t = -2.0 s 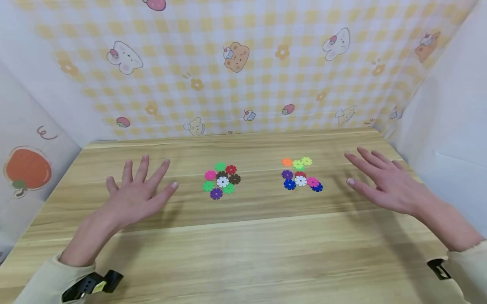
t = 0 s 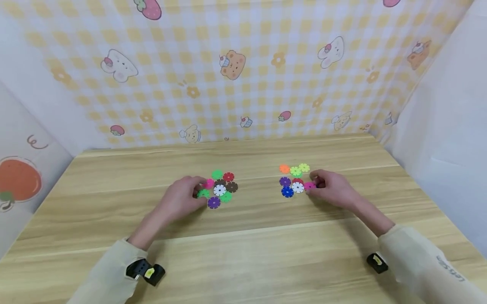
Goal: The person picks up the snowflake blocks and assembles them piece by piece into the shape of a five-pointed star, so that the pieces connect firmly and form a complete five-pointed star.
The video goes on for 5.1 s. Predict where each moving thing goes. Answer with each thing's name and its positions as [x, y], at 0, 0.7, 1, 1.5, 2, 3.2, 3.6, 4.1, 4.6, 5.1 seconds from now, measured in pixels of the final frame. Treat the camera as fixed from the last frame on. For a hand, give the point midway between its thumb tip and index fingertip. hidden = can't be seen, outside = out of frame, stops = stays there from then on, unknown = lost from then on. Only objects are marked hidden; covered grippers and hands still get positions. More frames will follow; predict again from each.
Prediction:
green snowflake block: [204, 194] [204, 195] [218, 195] [244, 204] [248, 209] [249, 209] [249, 207] [254, 204] [244, 198] [235, 199]
pink snowflake block: [310, 187] [289, 193] [280, 198] [264, 206] [261, 211] [259, 211] [257, 207] [265, 199] [254, 193] [245, 192]
left hand: [202, 193] [201, 197] [215, 199] [240, 206] [246, 212] [249, 207] [247, 201] [251, 202] [240, 198] [232, 199]
right hand: [307, 185] [284, 196] [274, 202] [258, 210] [254, 216] [256, 215] [254, 212] [259, 198] [286, 191] [314, 190]

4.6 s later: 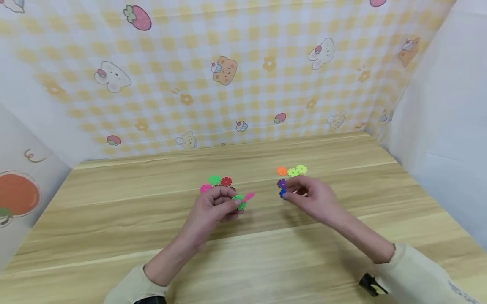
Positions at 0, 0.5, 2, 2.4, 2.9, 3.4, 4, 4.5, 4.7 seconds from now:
green snowflake block: [240, 202] [231, 203] [224, 203] [222, 202] [223, 202] [226, 204] [229, 207] [232, 210] [235, 213]
pink snowflake block: [250, 196] [241, 195] [232, 194] [232, 194] [232, 194] [235, 193] [241, 201] [243, 205] [247, 207]
blue snowflake block: [312, 193] [312, 193] [303, 196] [294, 195] [283, 193] [249, 207] [241, 213] [244, 215] [248, 218]
left hand: [236, 202] [228, 203] [221, 202] [220, 201] [219, 201] [223, 204] [227, 208] [231, 211] [234, 213]
right hand: [283, 193] [311, 191] [311, 204] [311, 202] [284, 193] [252, 205] [244, 211] stops

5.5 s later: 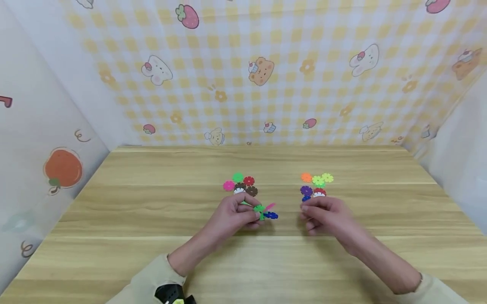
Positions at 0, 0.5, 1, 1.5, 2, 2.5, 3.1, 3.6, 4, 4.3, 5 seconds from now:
green snowflake block: [260, 212] [267, 207] [273, 202] [269, 203] stops
pink snowflake block: [270, 207] [276, 203] [282, 199] [277, 197] stops
blue snowflake block: [272, 215] [277, 211] [282, 208] [278, 204] stops
purple snowflake block: hidden hidden [233, 203] [233, 203] [233, 203] [235, 202] [250, 193] [255, 194] [259, 197] stops
white snowflake block: [319, 195] [319, 195] [319, 195] [323, 198] [321, 200] [293, 196] [267, 199] [265, 200] [268, 203] stops
left hand: [258, 212] [266, 207] [271, 204] [263, 198] [230, 212] [229, 210] [248, 197] [255, 199] [259, 201] stops
right hand: [299, 210] [329, 202] [320, 198] [321, 200] [321, 201] [294, 201] [268, 202] [265, 201] stops

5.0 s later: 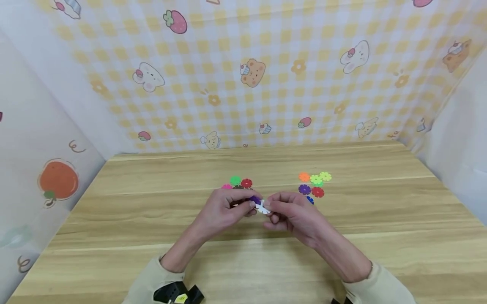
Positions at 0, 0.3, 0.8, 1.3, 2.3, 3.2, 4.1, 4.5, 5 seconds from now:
purple snowflake block: [256, 200] [243, 188] [238, 186] [238, 186] [238, 186] [242, 185] [248, 189] stops
white snowflake block: [263, 208] [252, 193] [249, 191] [249, 191] [249, 191] [254, 186] [260, 187] stops
red snowflake block: [317, 193] [317, 193] [317, 193] [317, 191] [302, 178] [278, 188] [262, 200] stops
left hand: [256, 204] [244, 193] [240, 190] [240, 190] [239, 190] [242, 189] [250, 192] stops
right hand: [262, 207] [287, 193] [318, 193] [319, 191] [299, 188] [280, 188] [262, 198] stops

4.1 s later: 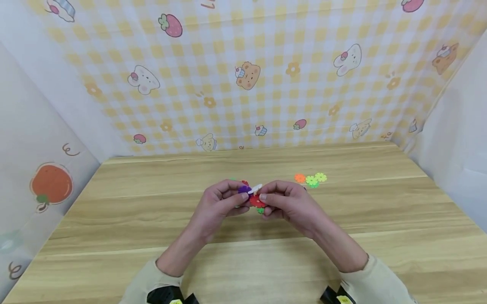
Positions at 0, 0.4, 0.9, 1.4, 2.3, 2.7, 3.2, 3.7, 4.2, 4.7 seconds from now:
purple snowflake block: [244, 191] [248, 192] [246, 190] [242, 186] [244, 189] [255, 212] [262, 230] [263, 234] [263, 235] [266, 230]
white snowflake block: [256, 188] [258, 192] [257, 189] [252, 181] [253, 184] [266, 208] [273, 230] [273, 235] stops
red snowflake block: [257, 201] [258, 203] [257, 200] [254, 191] [253, 194] [266, 219] [271, 240] [270, 245] [270, 244] [266, 240]
left hand: [246, 193] [249, 195] [249, 195] [243, 187] [244, 191] [252, 212] [259, 229] [261, 233] [260, 233] [261, 228]
right hand: [257, 199] [258, 200] [257, 197] [255, 190] [256, 192] [318, 162] [329, 170] [325, 173] [320, 177] [323, 179]

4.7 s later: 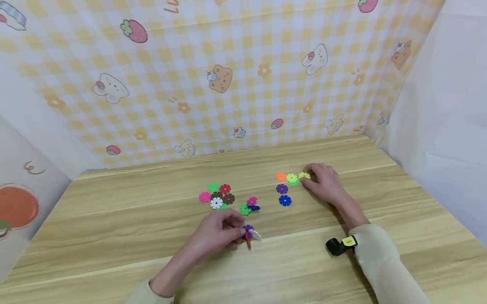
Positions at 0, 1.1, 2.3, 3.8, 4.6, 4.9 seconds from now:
yellow snowflake block: [304, 176] [308, 173] [272, 174] [239, 197] [235, 202] [234, 203]
white snowflake block: [217, 203] [217, 205] [215, 197] [228, 195] [226, 198] [226, 198]
left hand: [243, 229] [216, 209] [215, 200] [231, 197] [229, 200] [230, 201]
right hand: [302, 176] [307, 170] [273, 173] [242, 195] [237, 205] [237, 206]

